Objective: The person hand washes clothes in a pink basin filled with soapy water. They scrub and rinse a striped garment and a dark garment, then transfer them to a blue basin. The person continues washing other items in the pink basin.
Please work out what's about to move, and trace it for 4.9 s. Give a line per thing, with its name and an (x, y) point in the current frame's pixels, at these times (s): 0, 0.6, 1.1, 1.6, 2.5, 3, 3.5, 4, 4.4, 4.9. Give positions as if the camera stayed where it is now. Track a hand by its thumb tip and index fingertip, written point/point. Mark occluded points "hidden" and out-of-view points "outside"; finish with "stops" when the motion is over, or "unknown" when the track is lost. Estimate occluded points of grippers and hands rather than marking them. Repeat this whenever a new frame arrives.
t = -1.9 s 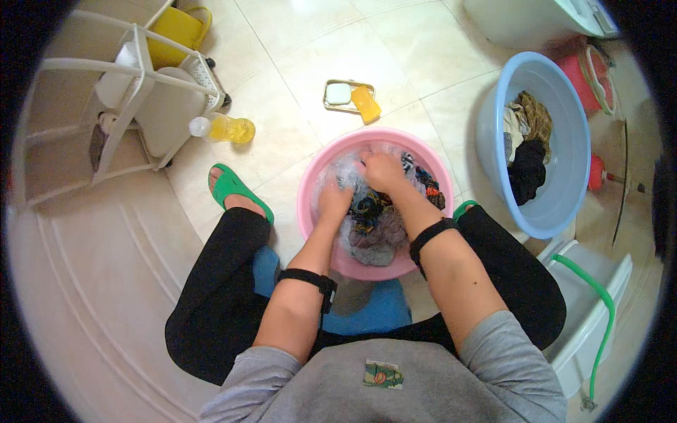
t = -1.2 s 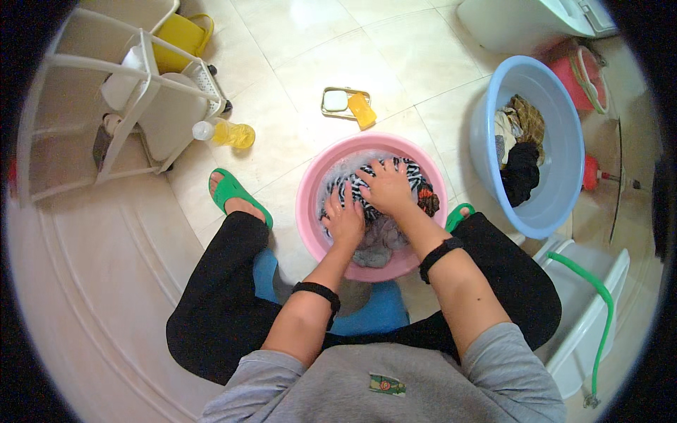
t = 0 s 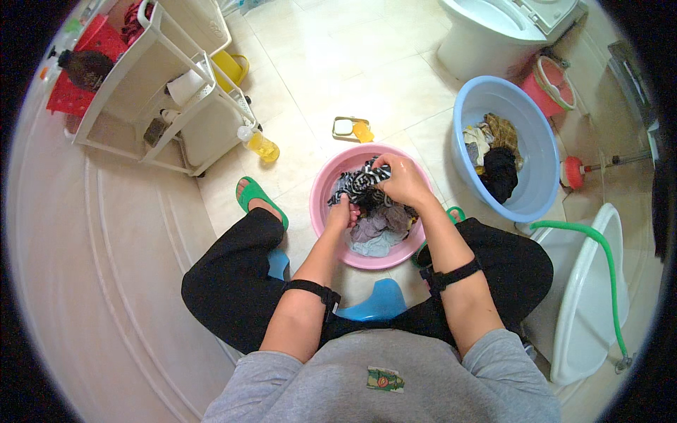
black and white striped garment: (361, 184) (366, 211) (376, 223) (373, 221) (375, 225) (379, 224) (380, 222) (387, 225) (374, 213) (372, 221)
left hand: (344, 191)/(356, 207) (346, 187)/(359, 184) (381, 223)/(381, 229) (373, 204)/(372, 192) (361, 204)/(353, 195) (370, 203)/(364, 194) (332, 177)/(341, 178) (351, 183)/(361, 184) (335, 163)/(352, 165) (328, 166)/(343, 173)
right hand: (380, 183)/(377, 168) (394, 224)/(389, 212) (382, 203)/(391, 190) (382, 195)/(387, 201) (386, 219)/(396, 193) (392, 196)/(391, 184) (333, 223)/(337, 210) (333, 205)/(341, 202) (394, 162)/(397, 165) (389, 225)/(394, 187)

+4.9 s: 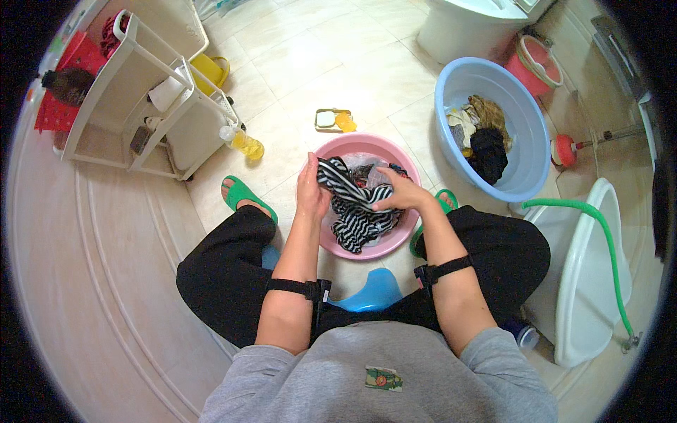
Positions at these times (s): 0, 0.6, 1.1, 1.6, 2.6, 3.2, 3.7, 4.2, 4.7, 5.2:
black and white striped garment: (358, 205) (357, 201) (361, 198) (353, 201) (360, 199) (355, 214) (363, 205) (370, 197) (354, 197) (348, 200)
left hand: (310, 154)/(325, 160) (317, 148)/(331, 169) (322, 145)/(335, 153) (317, 157)/(326, 162) (311, 149)/(326, 159) (336, 215)/(320, 203) (322, 220)/(311, 206) (326, 222)/(323, 197) (309, 166)/(313, 168) (316, 165)/(316, 164)
right hand: (375, 208)/(378, 171) (361, 203)/(349, 177) (366, 169)/(365, 157) (352, 194)/(342, 168) (376, 158)/(374, 169) (376, 214)/(383, 200) (400, 155)/(405, 159) (439, 136)/(442, 140) (385, 199)/(389, 174) (351, 183)/(349, 159)

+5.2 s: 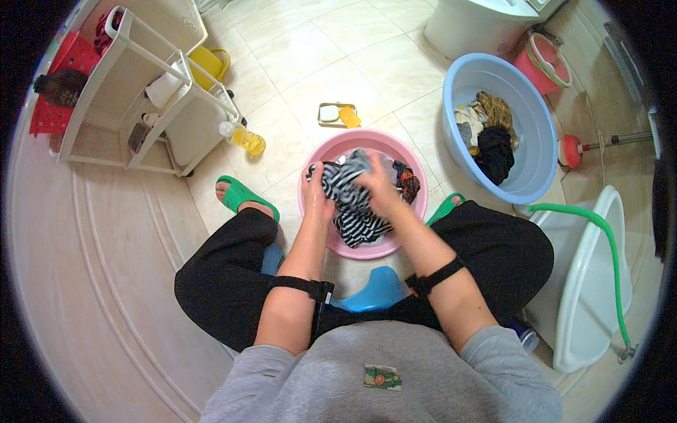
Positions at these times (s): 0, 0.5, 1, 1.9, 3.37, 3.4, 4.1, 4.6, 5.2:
black and white striped garment: (352, 199) (374, 206) (359, 200) (358, 204) (361, 201) (361, 203) (362, 165) (345, 167) (347, 175)
left hand: (319, 163)/(319, 161) (324, 163)/(333, 166) (334, 173)/(330, 175) (332, 175)/(330, 176) (349, 166)/(347, 163) (352, 165)/(350, 162) (310, 95)/(337, 72) (265, 91)/(295, 60) (363, 206)/(339, 172)
right hand: (356, 183)/(354, 157) (326, 181)/(333, 172) (357, 166)/(362, 153) (356, 175)/(356, 159) (353, 187)/(363, 143) (352, 190)/(359, 144) (349, 149)/(350, 106) (329, 132)/(343, 99) (370, 184)/(361, 166)

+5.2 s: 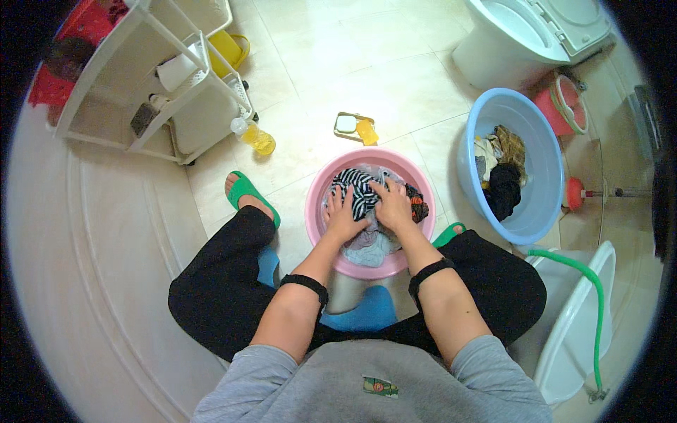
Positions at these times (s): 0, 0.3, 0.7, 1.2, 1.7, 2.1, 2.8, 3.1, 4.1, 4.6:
black and white striped garment: (357, 191) (356, 191) (357, 200) (364, 194) (357, 192) (353, 194) (357, 185) (362, 193) (324, 217) (365, 190)
left hand: (368, 224)/(348, 187) (371, 224)/(350, 187) (372, 216)/(353, 199) (350, 206)/(341, 204) (361, 209)/(357, 190) (356, 211)/(357, 207) (350, 213)/(343, 188) (333, 211)/(325, 193) (357, 227)/(349, 206) (356, 199)/(347, 198)
right hand: (379, 204)/(372, 185) (368, 195)/(368, 183) (365, 192)/(369, 186) (385, 186)/(392, 177) (372, 195)/(370, 181) (370, 189)/(369, 178) (362, 157)/(368, 159) (391, 156)/(399, 149) (374, 182)/(374, 177) (388, 180)/(392, 170)

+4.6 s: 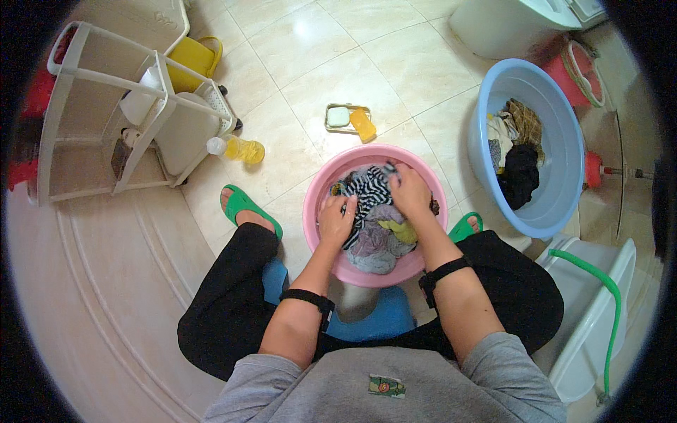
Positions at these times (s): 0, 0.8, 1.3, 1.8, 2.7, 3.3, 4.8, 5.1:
black and white striped garment: (367, 190) (352, 215) (362, 212) (370, 226) (360, 213) (376, 217) (336, 215) (371, 228)
left hand: (358, 202)/(349, 200) (360, 197)/(352, 193) (344, 197)/(380, 214) (344, 192)/(352, 200) (359, 205)/(371, 200) (366, 207)/(381, 200) (342, 202)/(352, 210) (375, 214)/(377, 214)
right hand: (392, 177)/(395, 164) (372, 177)/(374, 168) (372, 196)/(372, 188) (390, 217)/(384, 198) (385, 194)/(385, 198) (399, 193)/(394, 185) (335, 247)/(342, 234) (382, 198)/(381, 198)

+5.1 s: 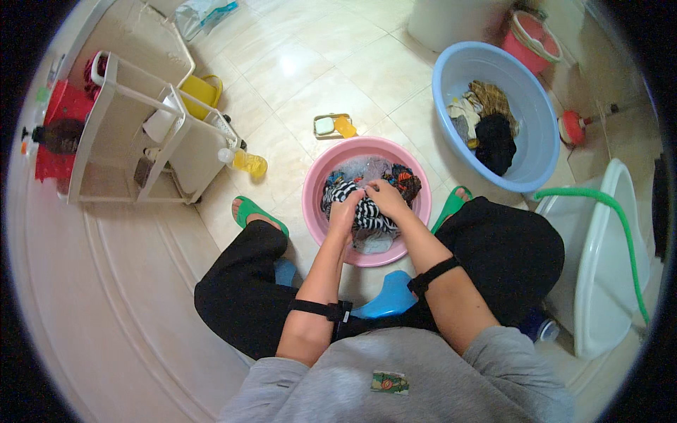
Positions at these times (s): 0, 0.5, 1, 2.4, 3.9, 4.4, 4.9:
black and white striped garment: (361, 208) (361, 213) (360, 208) (385, 222) (379, 218) (371, 226) (375, 199)
left hand: (359, 191)/(363, 193) (362, 201)/(370, 210) (352, 196)/(361, 195) (348, 188)/(357, 186) (340, 181)/(350, 185) (347, 188)/(354, 191) (331, 179)/(341, 178)
right hand: (367, 181)/(368, 184) (366, 198)/(367, 177) (369, 185)/(373, 189) (342, 195)/(348, 195) (337, 213)/(341, 204) (337, 207)/(341, 199) (415, 152)/(399, 161)

